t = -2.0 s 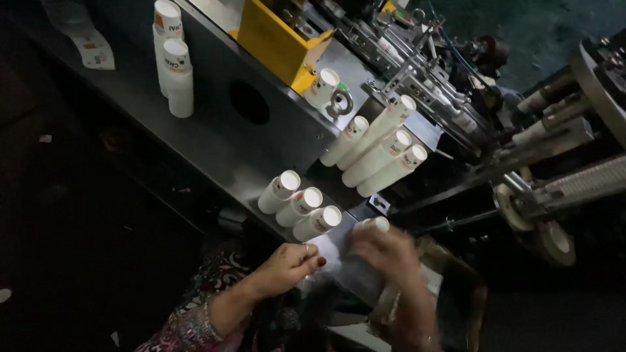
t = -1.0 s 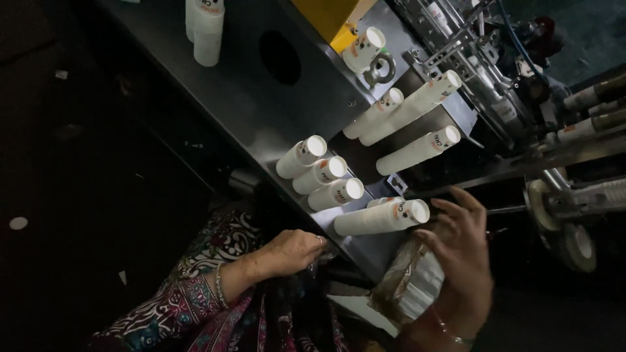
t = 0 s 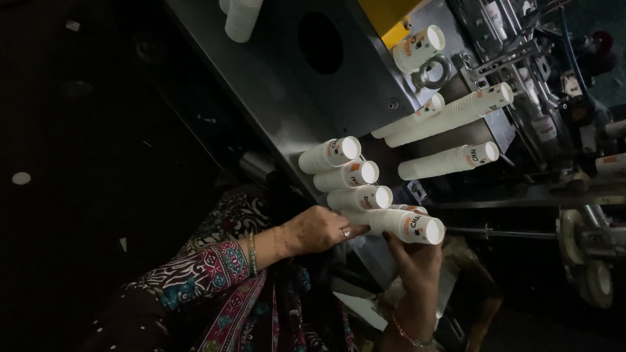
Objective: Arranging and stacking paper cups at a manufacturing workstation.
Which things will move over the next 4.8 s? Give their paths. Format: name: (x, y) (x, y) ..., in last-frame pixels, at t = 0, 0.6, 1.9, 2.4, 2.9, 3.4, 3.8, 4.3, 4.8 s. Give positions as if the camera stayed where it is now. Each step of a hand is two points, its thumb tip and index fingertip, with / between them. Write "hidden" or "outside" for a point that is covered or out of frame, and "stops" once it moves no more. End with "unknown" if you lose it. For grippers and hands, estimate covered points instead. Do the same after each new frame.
stack of white paper cups: (391, 224) (395, 216) (405, 191) stops
stack of white paper cups: (448, 161) (448, 161) (448, 161) (448, 161) (448, 161) (449, 164) (413, 236) (389, 229) (387, 228)
short stack of white paper cups: (411, 209) hidden (373, 220) (378, 221) (397, 213) stops
few nested paper cups: hidden hidden hidden hidden (484, 211) (475, 155) (449, 234) (421, 235) (420, 233)
left hand: (355, 232)/(371, 226) (362, 229)/(374, 224) (342, 229)/(349, 222) (353, 231)/(357, 229) (349, 238)/(356, 235) (352, 236)/(358, 232) (332, 232)/(343, 226) (343, 233)/(356, 226) (352, 238)/(365, 230)
right hand: (387, 234)/(410, 212) (388, 224)/(422, 212) (367, 236)/(372, 223) (380, 229)/(398, 210) (478, 214)/(501, 207) (452, 158)/(480, 151) (423, 246)/(436, 232) (386, 240)/(407, 216) (384, 239)/(405, 216)

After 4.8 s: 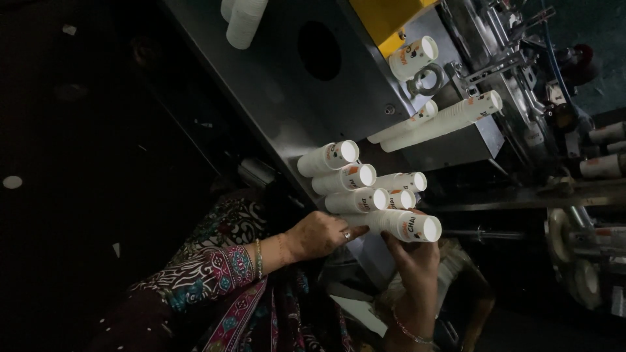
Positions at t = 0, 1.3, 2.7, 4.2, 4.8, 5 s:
stack of white paper cups: (389, 224) (394, 234) (354, 269) hidden hidden hidden
clear plastic sleeve: hidden (367, 308) (352, 273) hidden hidden hidden
clear plastic sleeve: hidden hidden hidden (364, 300) (357, 276) (356, 303)
left hand: (356, 234)/(369, 226) (382, 276)/(400, 264) (341, 237)/(343, 232) (382, 243)/(390, 247) (364, 255)/(357, 256) (364, 272)/(354, 267)
right hand: (387, 234)/(406, 212) (388, 291)/(385, 286) (379, 240)/(382, 231) (373, 293)/(367, 291) (395, 255)/(396, 254) (402, 211)/(418, 209)

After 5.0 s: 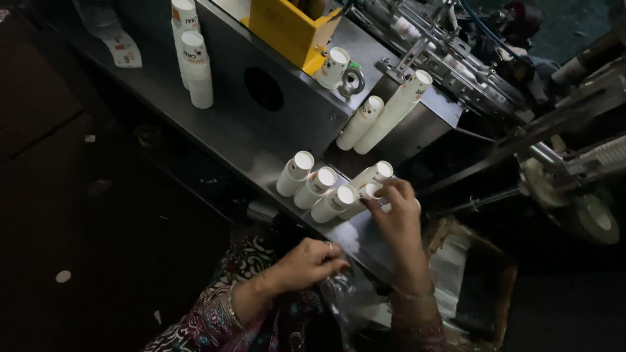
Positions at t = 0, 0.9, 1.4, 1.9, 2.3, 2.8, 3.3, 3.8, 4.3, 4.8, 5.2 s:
short stack of white paper cups: (361, 199) (350, 218) (350, 218) (355, 227) (331, 300) (337, 321) outside hidden hidden hidden hidden
clear plastic sleeve: (346, 298) (359, 307) (365, 321) (382, 201) (332, 300) (339, 322) outside hidden hidden hidden hidden
clear plastic sleeve: hidden hidden hidden hidden hidden hidden hidden hidden (448, 303) (450, 335) (362, 303)
left hand: (345, 266)/(338, 265) (348, 264)/(356, 260) (359, 311)/(353, 307) (331, 232)/(333, 226) (340, 243)/(343, 239) (360, 308)/(360, 288) (358, 264)/(360, 266) (344, 265)/(345, 267) (444, 314)/(448, 293) (434, 296)/(428, 296) (371, 280)/(372, 274)
right hand: (366, 199)/(378, 193) (383, 283)/(371, 283) (347, 253)/(349, 258) (364, 224)/(365, 209) (365, 253)/(363, 250) (366, 292)/(380, 283) outside (431, 267)/(429, 257) (464, 300)/(466, 296) (481, 328)/(468, 327) (380, 297)/(377, 294)

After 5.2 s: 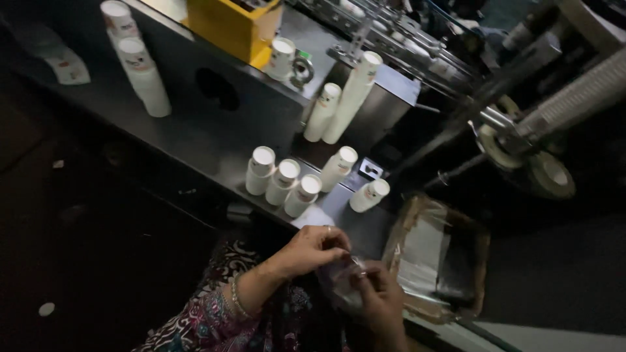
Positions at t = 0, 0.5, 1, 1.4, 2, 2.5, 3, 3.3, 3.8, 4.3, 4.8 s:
stack of white paper cups: (337, 168) (329, 168) (313, 204) (313, 204) (313, 204) (333, 215) (312, 290) (315, 301) outside hidden hidden
clear plastic sleeve: (342, 282) (308, 297) (314, 280) (326, 263) (335, 252) (349, 207) (314, 286) (323, 289) outside hidden hidden
left hand: (347, 257)/(348, 252) (316, 276)/(308, 272) (309, 265)/(322, 260) (315, 241)/(326, 225) (329, 255)/(323, 251) (309, 218)/(311, 217) (318, 225)/(323, 222) (332, 288)/(337, 264) (330, 249)/(335, 249) (314, 244)/(319, 246) (357, 257)/(361, 249)
right hand: (360, 274)/(358, 271) (330, 164)/(338, 152) (344, 218)/(346, 207) (357, 262)/(353, 258) (342, 229)/(341, 228) (336, 218)/(340, 212) (326, 255)/(316, 249) (364, 234)/(366, 234) (441, 332)/(446, 331) (410, 236)/(407, 231) (377, 279)/(379, 274)

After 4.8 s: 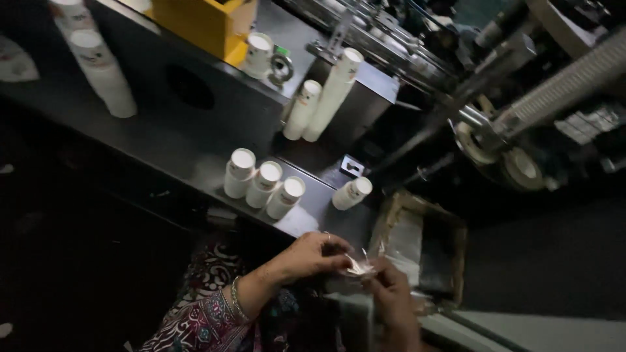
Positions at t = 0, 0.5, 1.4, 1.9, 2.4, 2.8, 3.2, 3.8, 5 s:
tall stack of white paper cups: (333, 95) (333, 95) (336, 196) (323, 197) (324, 200) (302, 204) stops
stack of white paper cups: hidden hidden hidden hidden hidden (362, 222) (328, 223) (321, 224) (321, 214)
clear plastic sleeve: (354, 279) (284, 271) (282, 263) hidden hidden hidden hidden hidden (307, 296)
left hand: (344, 257)/(347, 248) (290, 241)/(283, 245) (283, 241)/(293, 232) (286, 220)/(298, 210) (296, 220)/(301, 213) (287, 232)/(295, 225) (296, 238)/(303, 231) (302, 242)/(316, 234) (316, 251)/(321, 244)
right hand: (364, 277)/(365, 272) (346, 103)/(352, 107) (340, 210)/(340, 192) (321, 210)/(323, 188) (320, 212)/(322, 189) (350, 239)/(357, 212) (324, 241)/(326, 226) (329, 232)/(336, 224) (349, 269)/(342, 269)

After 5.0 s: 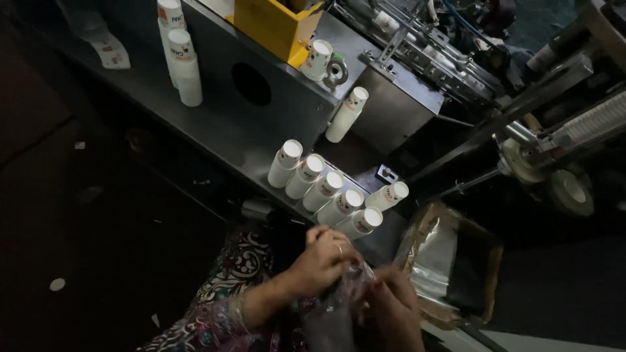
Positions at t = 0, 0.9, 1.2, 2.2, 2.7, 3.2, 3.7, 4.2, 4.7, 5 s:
tall stack of white paper cups: (339, 208) (339, 208) (339, 208) (339, 208) (339, 208) (339, 208) (339, 208) (339, 208) (339, 208) (335, 234)
stack of white paper cups: (359, 224) (361, 227) (332, 281) outside hidden hidden hidden hidden hidden hidden
clear plastic sleeve: (337, 303) (403, 208) (329, 285) outside hidden hidden hidden hidden hidden hidden
clear plastic sleeve: hidden hidden hidden hidden (438, 240) (428, 275) (399, 295) (357, 283) (381, 231) (353, 231)
left hand: (350, 260)/(356, 253) (342, 229)/(347, 226) (325, 248)/(326, 245) (357, 261)/(358, 258) (349, 261)/(350, 259) (386, 255)/(385, 252) (376, 263)/(385, 254) (354, 263)/(343, 263) (335, 199)/(339, 199) (309, 231)/(310, 229)
right hand: (382, 283)/(376, 281) (380, 220)/(382, 214) (354, 244)/(355, 241) (444, 349)/(449, 346) (421, 250)/(421, 243) (444, 278)/(442, 275) (370, 273)/(374, 258) (357, 258)/(362, 262) (371, 195)/(368, 195) (354, 224)/(344, 220)

